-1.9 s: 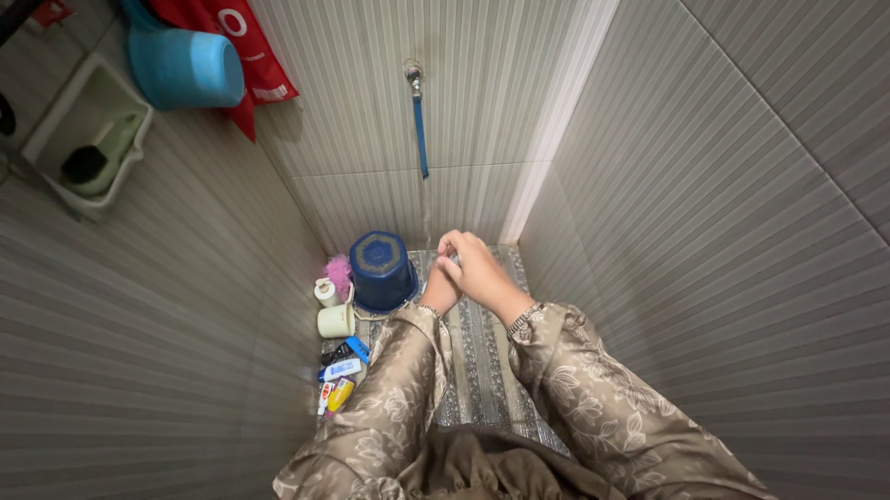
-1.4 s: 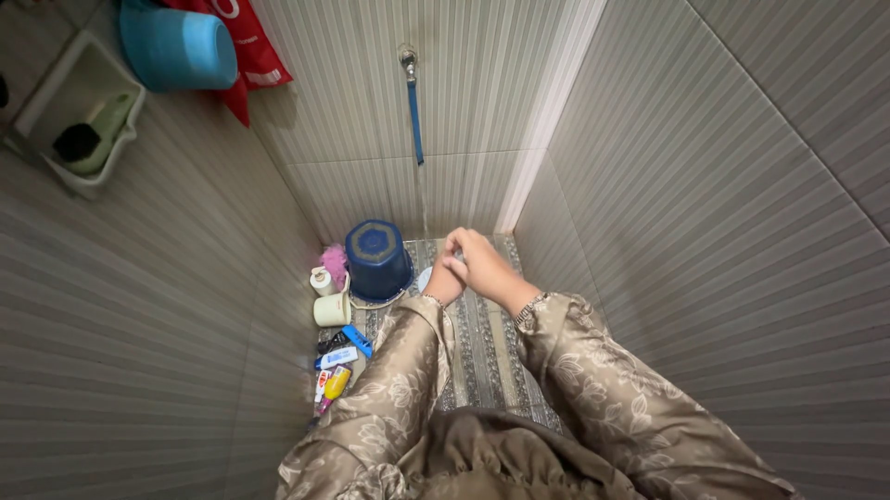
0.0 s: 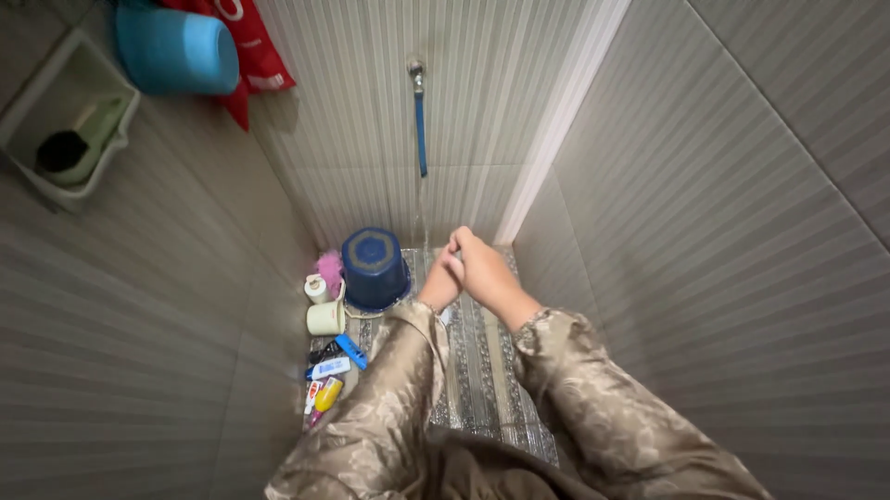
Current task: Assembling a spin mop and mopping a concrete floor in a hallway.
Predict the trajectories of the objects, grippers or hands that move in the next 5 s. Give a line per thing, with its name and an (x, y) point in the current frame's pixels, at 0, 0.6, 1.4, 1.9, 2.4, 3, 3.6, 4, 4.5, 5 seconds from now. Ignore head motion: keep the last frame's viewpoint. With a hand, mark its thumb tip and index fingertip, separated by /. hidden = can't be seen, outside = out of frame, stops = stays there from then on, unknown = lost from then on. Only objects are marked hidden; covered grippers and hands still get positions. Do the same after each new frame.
spin mop with gray handle and round white head: (456, 258) (461, 255) (438, 240) (424, 159) (424, 127) (417, 125) (443, 149) (466, 172) (491, 241) (485, 246)
left hand: (477, 251)/(476, 234) (478, 258)/(474, 243) (453, 240)/(457, 230) (437, 172)/(435, 156) (434, 139)/(428, 131) (427, 135)/(422, 128) (458, 169)/(457, 155) (479, 201)/(477, 192) (502, 265)/(500, 251) (500, 265)/(501, 252)
right hand: (444, 257)/(457, 249) (450, 255)/(460, 245) (421, 237)/(428, 228) (435, 132)/(426, 139) (426, 90)/(421, 62) (415, 77)/(415, 70) (455, 100)/(434, 128) (477, 109)/(454, 147) (523, 190)/(485, 222) (504, 200)/(478, 230)

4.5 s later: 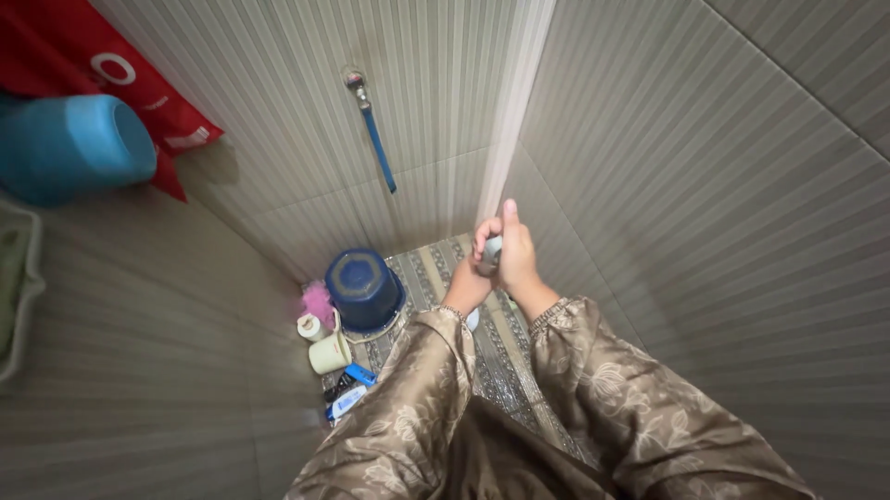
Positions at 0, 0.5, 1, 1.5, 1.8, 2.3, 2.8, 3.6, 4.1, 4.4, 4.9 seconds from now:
spin mop with gray handle and round white head: (489, 257) (483, 261) (486, 217) (479, 230) (480, 229) (472, 223) (461, 226) (576, 294) (707, 382) (747, 397) (769, 424)
left hand: (504, 273)/(498, 257) (501, 270)/(497, 256) (501, 239)/(497, 229) (496, 245)/(490, 240) (497, 244)/(490, 239) (486, 234)/(485, 219) (480, 242)/(478, 233) (578, 306)/(579, 283) (698, 384)/(694, 362) (727, 401)/(723, 392) (748, 438)/(739, 403)
right hand: (516, 203)/(482, 245) (496, 215)/(475, 252) (500, 162)/(476, 204) (484, 180)/(470, 208) (482, 177)/(470, 207) (474, 179)/(464, 207) (459, 184)/(452, 208) (613, 263)/(586, 282) (806, 372)/(742, 379) (855, 387)/(791, 398) (852, 405)/(804, 423)

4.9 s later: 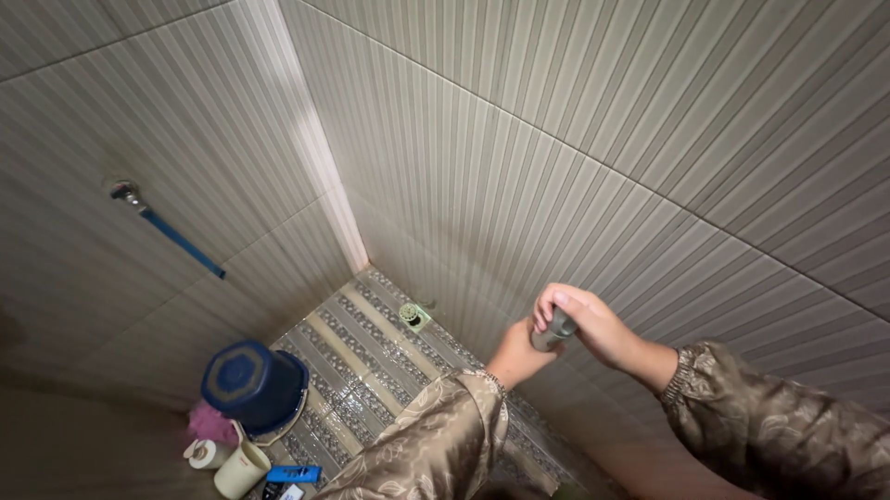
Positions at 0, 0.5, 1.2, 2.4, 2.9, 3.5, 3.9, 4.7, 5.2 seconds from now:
spin mop with gray handle and round white head: (552, 332) (606, 321) (587, 281) outside outside outside outside outside outside
left hand: (561, 349)/(549, 325) (611, 344)/(605, 326) (597, 300)/(596, 284) outside outside outside outside outside outside
right hand: (559, 292)/(550, 320) (667, 266)/(610, 293) (630, 243)/(599, 250) outside outside outside outside outside outside

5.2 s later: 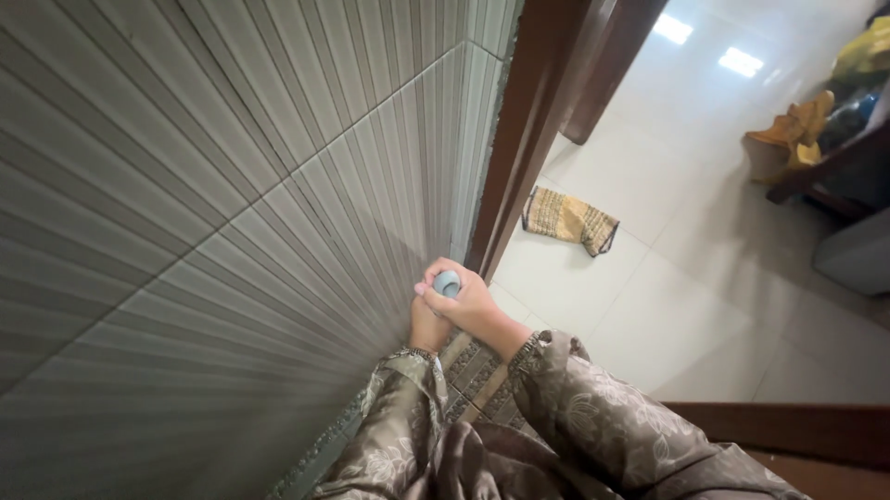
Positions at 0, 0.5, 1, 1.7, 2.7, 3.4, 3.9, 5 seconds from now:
spin mop with gray handle and round white head: (444, 292) (469, 269) (450, 235) (413, 311) (598, 168) (669, 102) (684, 111) outside
left hand: (457, 294)/(453, 286) (481, 278)/(475, 267) (464, 245)/(450, 238) (422, 299)/(411, 299) (550, 188)/(544, 196) (618, 135)/(616, 144) (642, 146)/(629, 152) outside
right hand: (420, 290)/(429, 288) (449, 274)/(458, 268) (440, 247)/(445, 240) (420, 337)/(415, 323) (674, 138)/(649, 136) (744, 56)/(729, 55) (746, 72)/(740, 69) outside

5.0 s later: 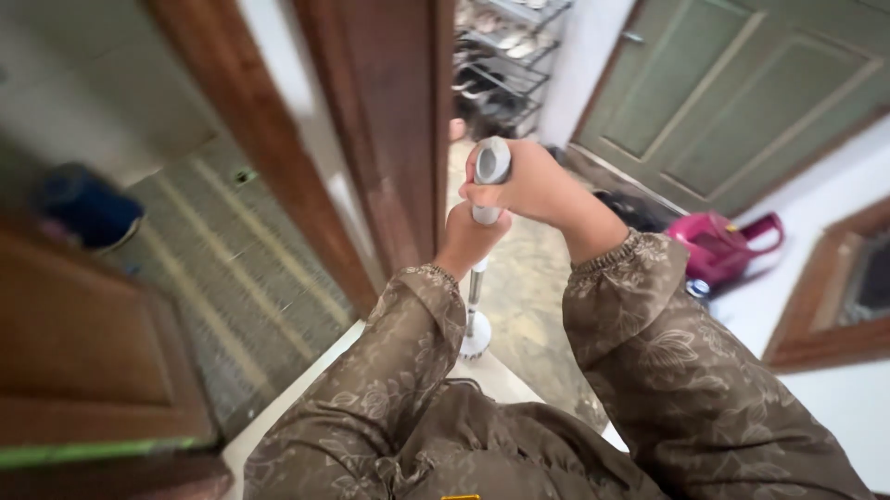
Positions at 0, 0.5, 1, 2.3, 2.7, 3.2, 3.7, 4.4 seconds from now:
spin mop with gray handle and round white head: (485, 208) (563, 126) (560, 69) outside outside outside outside outside
left hand: (506, 212)/(505, 207) (573, 143)/(572, 132) (565, 85)/(555, 77) (403, 8)/(398, 7) outside outside outside outside
right hand: (465, 195)/(473, 182) (539, 122)/(552, 109) (549, 59)/(554, 51) outside outside outside outside outside

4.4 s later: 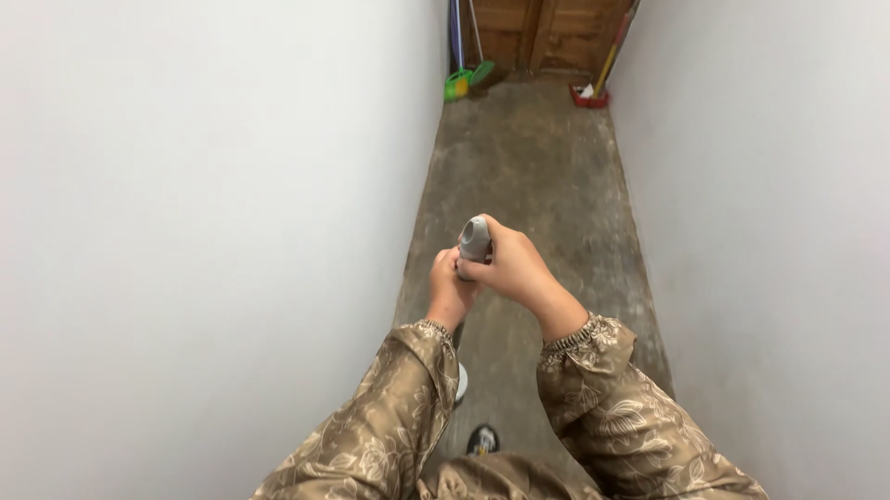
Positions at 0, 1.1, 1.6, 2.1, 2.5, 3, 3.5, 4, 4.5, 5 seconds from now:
spin mop with gray handle and round white head: (470, 254) (510, 55) outside (509, 5) (499, 3) outside (510, 0) (517, 33) (523, 36) (529, 47)
left hand: (485, 270)/(479, 254) (513, 81)/(520, 70) (525, 14)/outside (517, 20)/(515, 14) (509, 22)/(511, 12) (496, 11)/(489, 3) (522, 15)/(524, 13) (533, 43)/(533, 42) (550, 47)/(551, 41) (550, 63)/(551, 57)
right hand: (459, 263)/(467, 240) (504, 41)/(509, 25) outside outside outside outside outside (525, 14)/(527, 14) (539, 21)/(542, 22) (543, 40)/(545, 38)

